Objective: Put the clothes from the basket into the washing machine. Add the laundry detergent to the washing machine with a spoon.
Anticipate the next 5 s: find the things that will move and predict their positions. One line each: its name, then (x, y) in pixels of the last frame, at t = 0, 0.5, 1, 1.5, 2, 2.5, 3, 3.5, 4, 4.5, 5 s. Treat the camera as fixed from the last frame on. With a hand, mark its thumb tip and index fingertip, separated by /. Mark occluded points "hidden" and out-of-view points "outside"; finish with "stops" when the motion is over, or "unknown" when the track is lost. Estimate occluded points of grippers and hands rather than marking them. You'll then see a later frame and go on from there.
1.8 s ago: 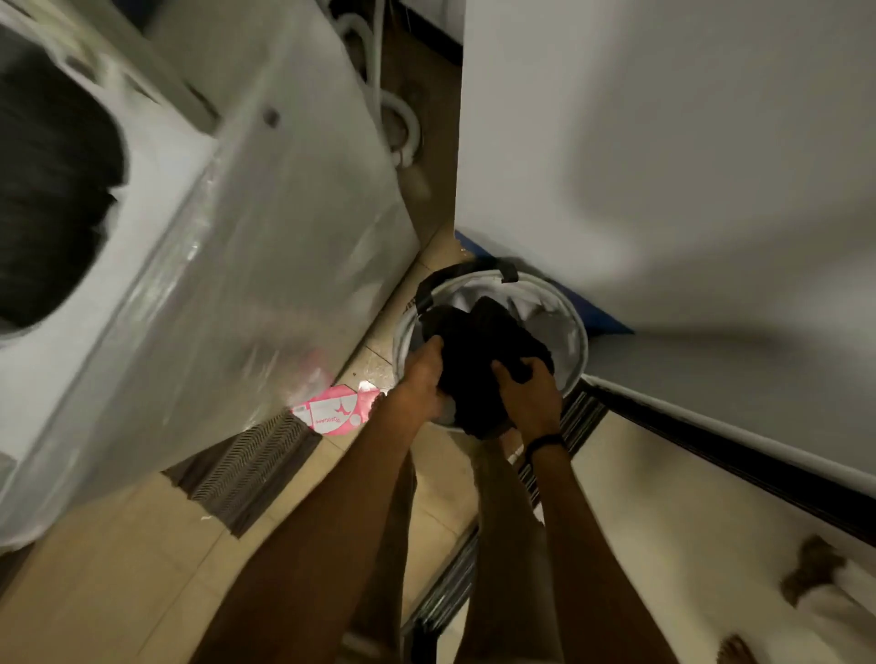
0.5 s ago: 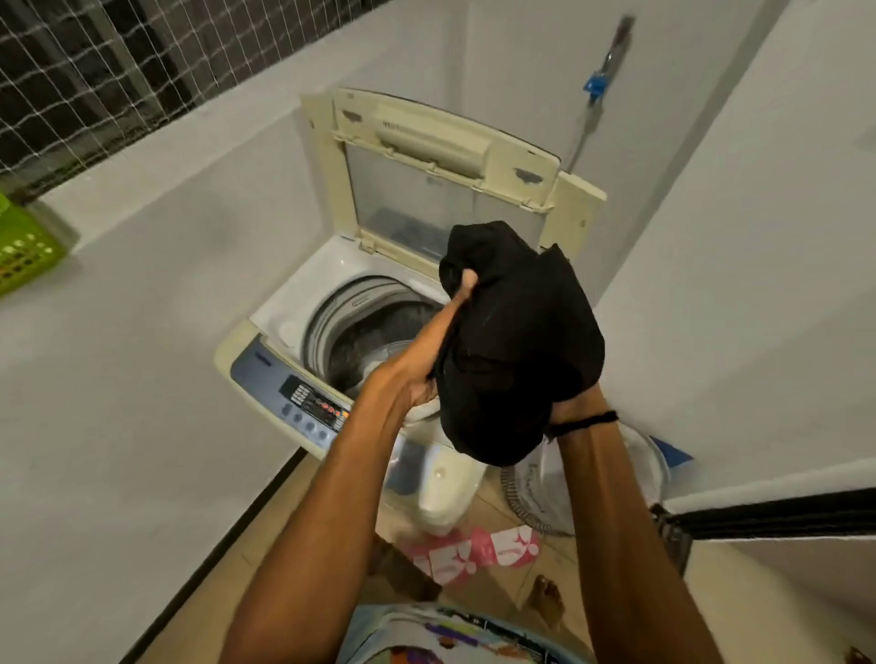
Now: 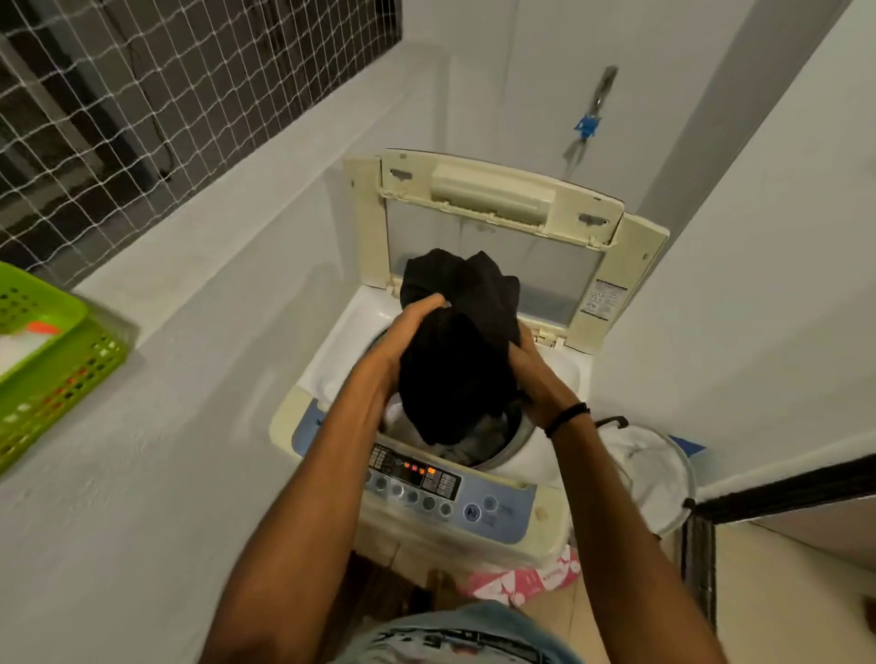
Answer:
bundle of black clothes: (520, 381) (442, 385) (432, 385) (426, 378) stops
white and orange detergent bag: (19, 349) (19, 349) (19, 349) (19, 349) (19, 349) (19, 349) (19, 349) (19, 349) (19, 349) outside (40, 379)

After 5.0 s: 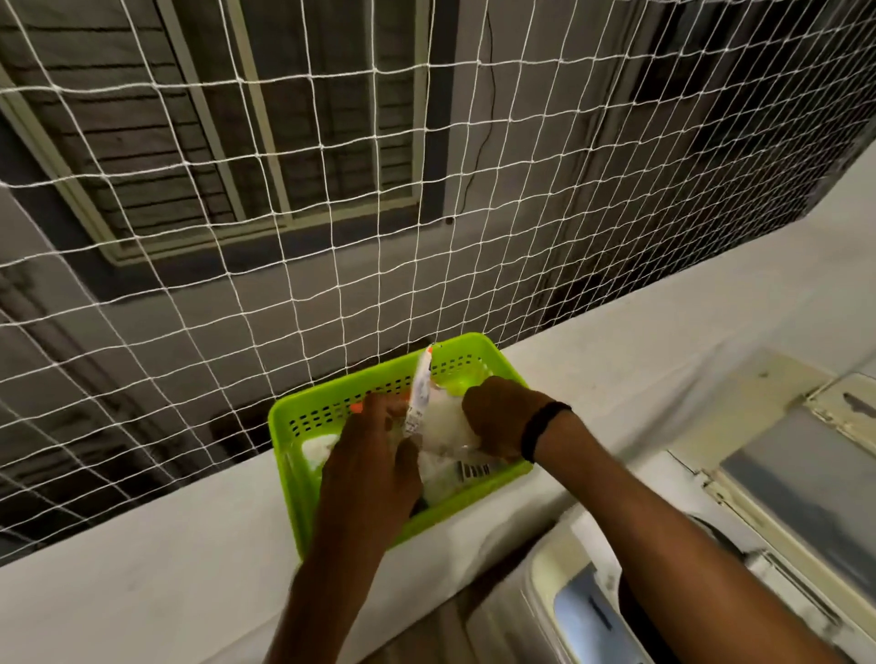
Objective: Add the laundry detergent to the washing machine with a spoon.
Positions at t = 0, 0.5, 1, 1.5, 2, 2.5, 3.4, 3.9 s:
metal spoon: hidden (462, 406) (443, 427) (455, 415) (468, 412) (541, 425) (857, 627) (834, 622)
white and orange detergent bag: (435, 431) (430, 433) (415, 431) (422, 436) (430, 437) (443, 412) stops
left hand: (411, 434)/(405, 410) (381, 433)/(378, 418) (377, 434)/(374, 432) (378, 431)/(371, 426) (389, 430)/(385, 429) (473, 410)/(436, 375) (786, 576)/(788, 595) (768, 574)/(765, 598)
right hand: (484, 423)/(480, 409) (494, 412)/(484, 404) (476, 409)/(463, 420) (514, 411)/(499, 416) (534, 417)/(514, 412) (621, 453)/(595, 442) outside outside/(836, 654)

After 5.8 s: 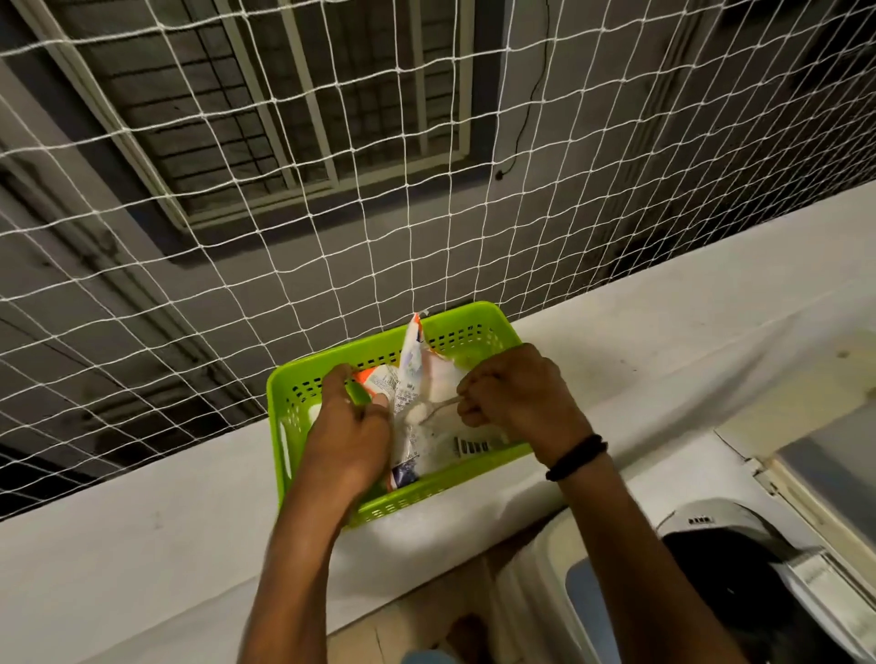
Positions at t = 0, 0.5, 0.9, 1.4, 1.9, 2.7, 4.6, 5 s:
metal spoon: (435, 407) (480, 389) (634, 404) outside outside outside (457, 414) (467, 399)
white and orange detergent bag: (427, 408) (457, 404) (457, 404) hidden hidden hidden (426, 392) (432, 393)
left hand: (386, 391)/(354, 360) (373, 345)/(378, 308) (550, 331)/(579, 312) (833, 537)/(846, 532) (790, 568)/(788, 576) (810, 527)/(809, 526) (415, 451)/(391, 423) (385, 439)/(388, 391)
right hand: (468, 394)/(465, 398) (556, 396)/(533, 395) (717, 441)/(691, 425) outside outside outside (487, 392)/(488, 392) (503, 382)/(500, 384)

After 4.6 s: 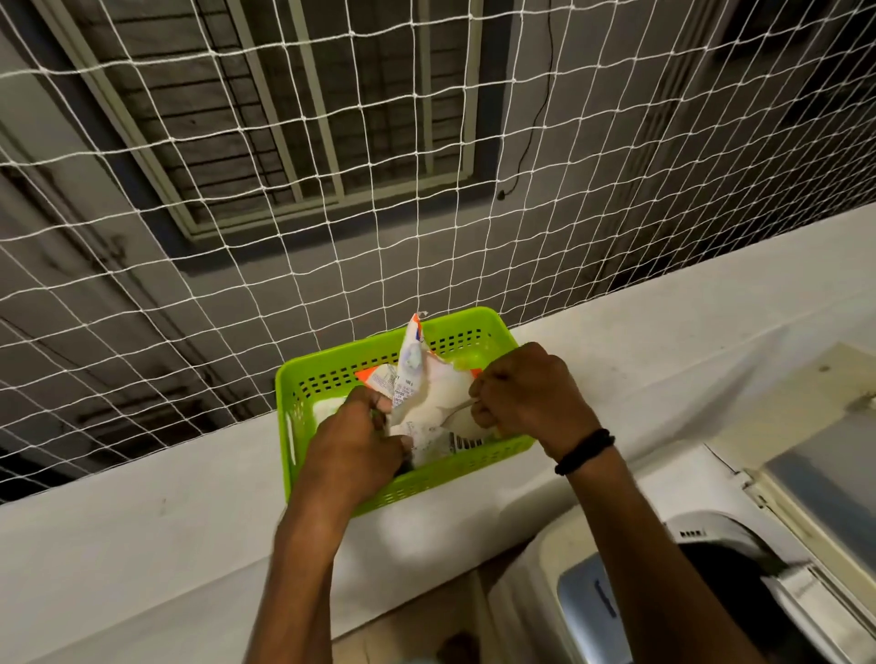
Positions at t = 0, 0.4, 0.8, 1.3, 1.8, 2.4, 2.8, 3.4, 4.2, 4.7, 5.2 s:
metal spoon: (454, 408) (464, 394) (474, 391) (600, 408) (847, 555) (867, 625) outside outside (639, 366) (447, 381) (447, 408)
white and orange detergent bag: (424, 397) (430, 398) (429, 402) (374, 387) (374, 387) (374, 387) (374, 387) (374, 387) (374, 387) (421, 400) (422, 401)
left hand: (414, 441)/(392, 414) (386, 428)/(390, 383) (380, 385)/(381, 343) (535, 346)/(530, 327) (826, 472)/(834, 476) (806, 584)/(792, 564) (801, 590)/(791, 567) (819, 568)/(804, 544) (545, 335)/(550, 312) (388, 405)/(393, 407) (376, 404)/(393, 392)
right hand: (483, 386)/(484, 389) (499, 378)/(496, 381) (533, 385)/(518, 391) (677, 428)/(658, 423) outside outside/(873, 649) outside outside (698, 406)/(683, 391) (473, 372)/(459, 366) (476, 395)/(473, 398)

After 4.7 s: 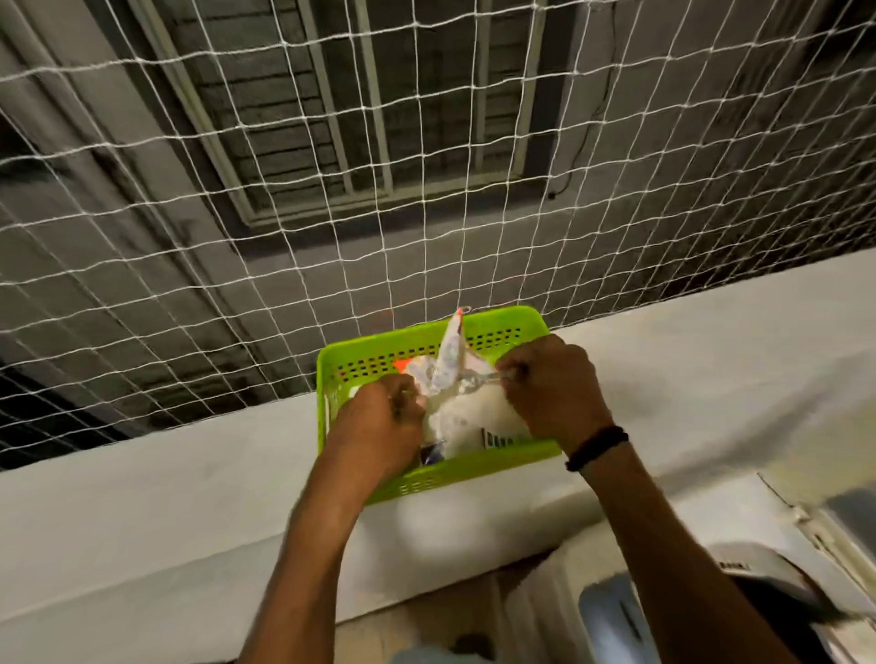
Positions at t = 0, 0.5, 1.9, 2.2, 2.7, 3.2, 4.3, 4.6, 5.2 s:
metal spoon: (483, 379) (482, 406) (800, 504) outside outside outside outside (724, 424) (486, 368)
left hand: (423, 398)/(428, 400) (412, 396)/(429, 386) (796, 438)/(793, 431) outside outside/(866, 651) outside (841, 490)/(826, 465) (643, 379)/(631, 352) (422, 364)/(428, 363)
right hand: (510, 373)/(496, 366) (512, 396)/(509, 399) outside outside outside outside outside (799, 481)/(782, 466) (506, 367)/(499, 359)

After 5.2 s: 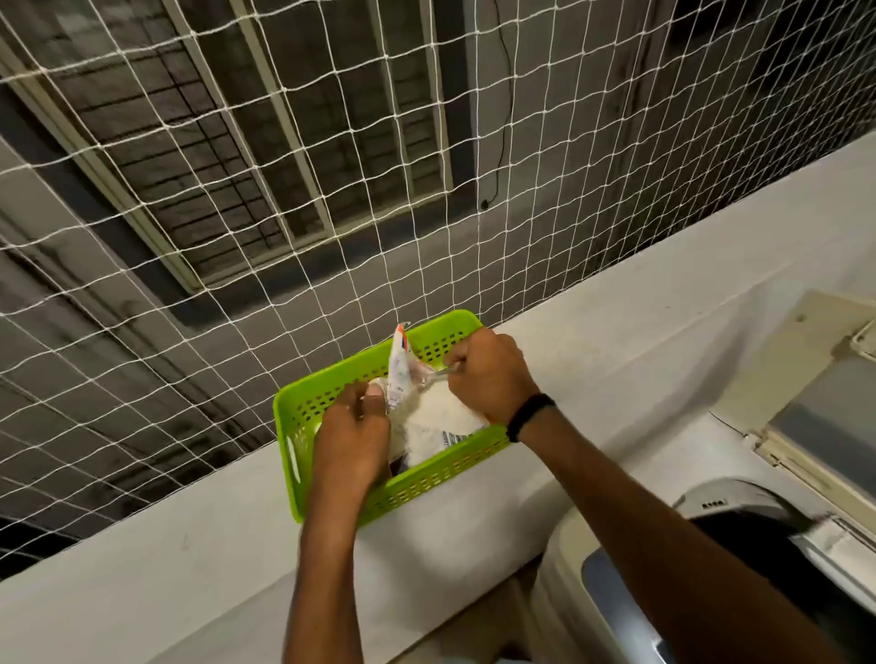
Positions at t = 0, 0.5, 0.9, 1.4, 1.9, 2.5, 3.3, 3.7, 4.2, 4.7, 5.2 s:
metal spoon: (437, 375) (434, 416) (445, 398) (466, 381) (559, 375) (848, 487) outside outside outside outside (655, 341)
white and orange detergent bag: (427, 404) (426, 410) (429, 415) (404, 399) stops
left hand: (374, 385)/(382, 383) (379, 387)/(391, 383) (358, 381)/(362, 361) (365, 362)/(369, 339) (489, 337)/(489, 328) (788, 453)/(803, 458) (829, 518)/(833, 561) (832, 518)/(842, 560) (818, 512)/(823, 551) (793, 452)/(800, 463) (559, 333)/(566, 322)
right hand: (454, 370)/(447, 364) (458, 395)/(452, 400) (492, 376)/(490, 386) (538, 373)/(510, 376) (655, 391)/(623, 385) outside outside outside outside outside (722, 372)/(709, 359)

